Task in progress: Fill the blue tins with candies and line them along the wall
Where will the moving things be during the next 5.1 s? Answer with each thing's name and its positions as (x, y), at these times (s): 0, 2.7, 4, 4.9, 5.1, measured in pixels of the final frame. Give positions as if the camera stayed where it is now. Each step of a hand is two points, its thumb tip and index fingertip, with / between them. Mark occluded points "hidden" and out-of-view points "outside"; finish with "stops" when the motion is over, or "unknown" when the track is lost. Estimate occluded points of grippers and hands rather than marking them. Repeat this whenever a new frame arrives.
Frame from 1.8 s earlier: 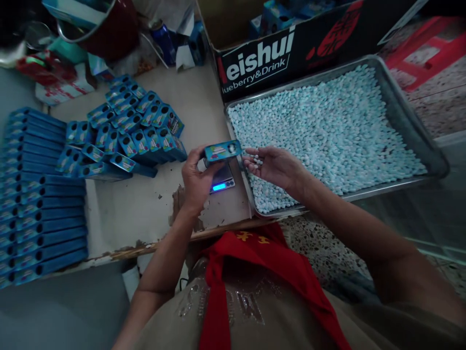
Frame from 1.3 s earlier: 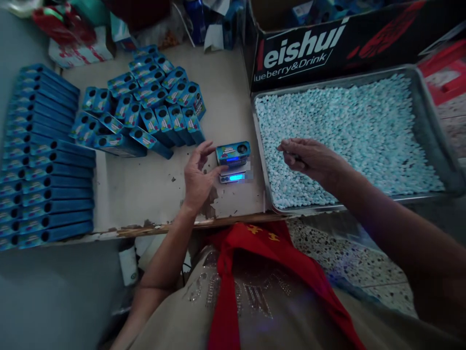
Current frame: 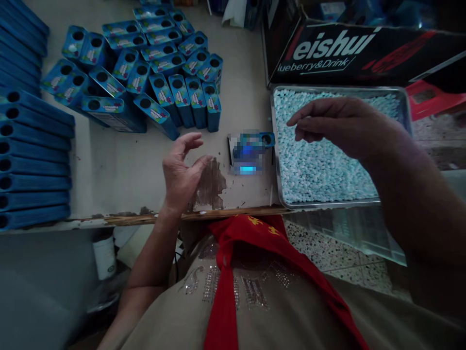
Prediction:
blue candy tin: (255, 144) (29, 110) (27, 88) stops
blue candy tin: (157, 116) (157, 116) (157, 116) (258, 139) (294, 134)
handful of pale blue candies: hidden hidden hidden (335, 132) (356, 110)
left hand: (214, 155)/(201, 137) (33, 102)/(23, 82) (38, 101)/(32, 86) (269, 147)/(261, 129) (306, 145)/(304, 124)
right hand: (293, 130)/(285, 128) (190, 125)/(170, 121) (296, 178)/(288, 160) (333, 104)/(300, 127) (391, 69)/(333, 82)

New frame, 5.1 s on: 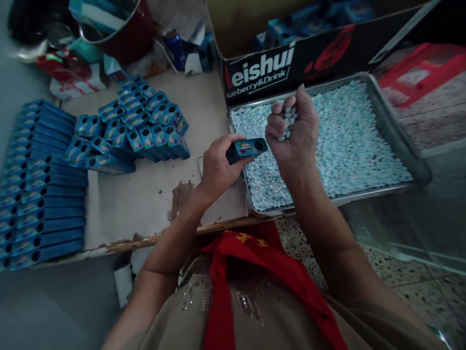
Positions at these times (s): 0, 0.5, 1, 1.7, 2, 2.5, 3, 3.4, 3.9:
blue candy tin: (246, 150) (267, 148) (210, 161) stops
handful of pale blue candies: (288, 119) (297, 134) (294, 152) hidden hidden hidden hidden hidden hidden
left hand: (255, 158)/(246, 141) (273, 156)/(267, 140) (215, 166)/(203, 155) (159, 178)/(151, 178) (167, 178)/(159, 173) (187, 181)/(178, 168) stops
right hand: (292, 82)/(262, 101) (337, 71)/(313, 119) (294, 144)/(300, 140) (262, 157)/(264, 150) (251, 143)/(248, 145) (222, 153)/(219, 153) (215, 165)/(210, 158) (224, 153)/(220, 135) (217, 158)/(213, 150)

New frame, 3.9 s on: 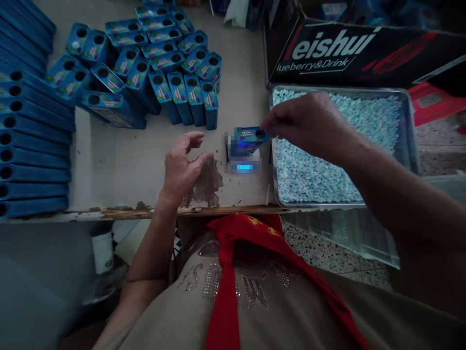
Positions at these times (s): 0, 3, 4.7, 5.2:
blue candy tin: (249, 139) (249, 139) outside (15, 0)
left hand: (209, 156)/(203, 138) (346, 247)/(351, 269) outside (35, 72)/(34, 62)
right hand: (266, 133)/(274, 122) (266, 132)/(256, 127) unknown

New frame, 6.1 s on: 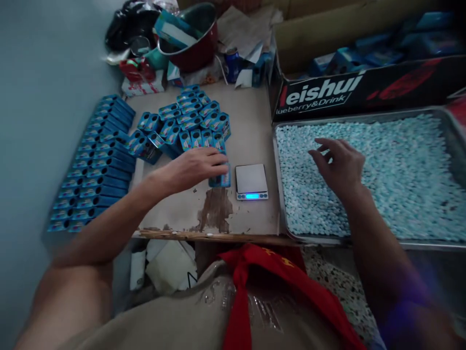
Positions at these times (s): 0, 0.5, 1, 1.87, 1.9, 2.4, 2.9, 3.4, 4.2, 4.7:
blue candy tin: (220, 174) (255, 170) (254, 170) (253, 168) (253, 167) (304, 151) (303, 149) (250, 169) (256, 171) (256, 171)
left hand: (210, 169)/(220, 179) (251, 161)/(258, 173) (206, 181)/(215, 182) (255, 183)/(240, 167) (256, 182)/(241, 167) (295, 149)/(305, 148) (292, 148)/(299, 144) (250, 177)/(237, 164) (203, 196)/(199, 188) (208, 199)/(202, 190)
right hand: (308, 152)/(307, 143) (294, 161)/(290, 157) (298, 174)/(300, 177) unknown

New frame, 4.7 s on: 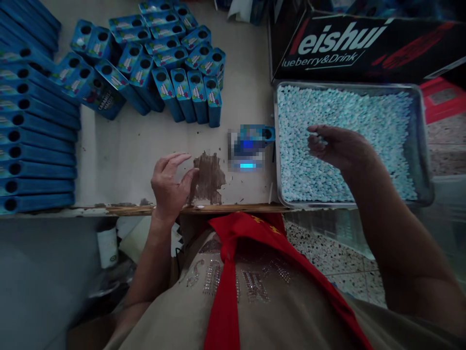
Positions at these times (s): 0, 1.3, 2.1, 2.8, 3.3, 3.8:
blue candy tin: (255, 137) (253, 132) (252, 136) (252, 136) (257, 141) outside
left hand: (196, 168)/(189, 156) (253, 142)/(237, 129) (204, 148)/(190, 137) (206, 153)/(196, 139) (245, 143)/(258, 140) outside
right hand: (313, 133)/(309, 130) (299, 138)/(305, 129) (286, 130)/(289, 129) (295, 122)/(298, 124) (288, 149)/(283, 139) (233, 117)/(228, 114)

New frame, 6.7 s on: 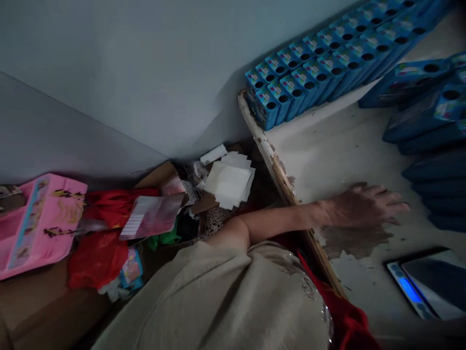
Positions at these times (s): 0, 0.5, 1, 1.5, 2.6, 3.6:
left hand: (394, 219)/(401, 209) (389, 217)/(386, 210) (370, 193)/(379, 189) (372, 192)/(381, 188) (388, 198)/(426, 197) (408, 210)/(440, 216)

